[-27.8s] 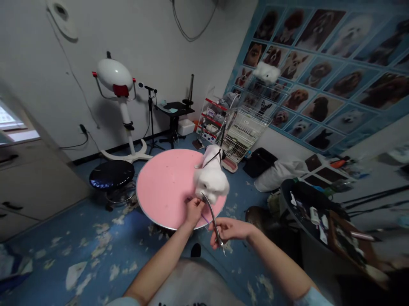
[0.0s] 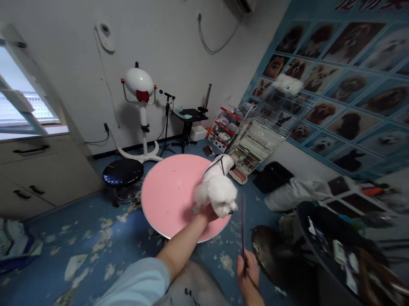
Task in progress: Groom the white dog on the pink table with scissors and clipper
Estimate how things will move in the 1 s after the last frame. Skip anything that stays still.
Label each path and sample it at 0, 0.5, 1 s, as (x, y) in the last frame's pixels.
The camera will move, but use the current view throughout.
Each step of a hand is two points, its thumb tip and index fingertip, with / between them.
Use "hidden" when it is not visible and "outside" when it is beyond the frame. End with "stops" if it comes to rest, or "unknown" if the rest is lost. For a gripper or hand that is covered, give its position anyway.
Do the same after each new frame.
grooming scissors: (243, 242) (225, 214) (220, 283)
right hand: (238, 256)/(233, 246) (232, 259)/(223, 245) (241, 297)/(232, 290)

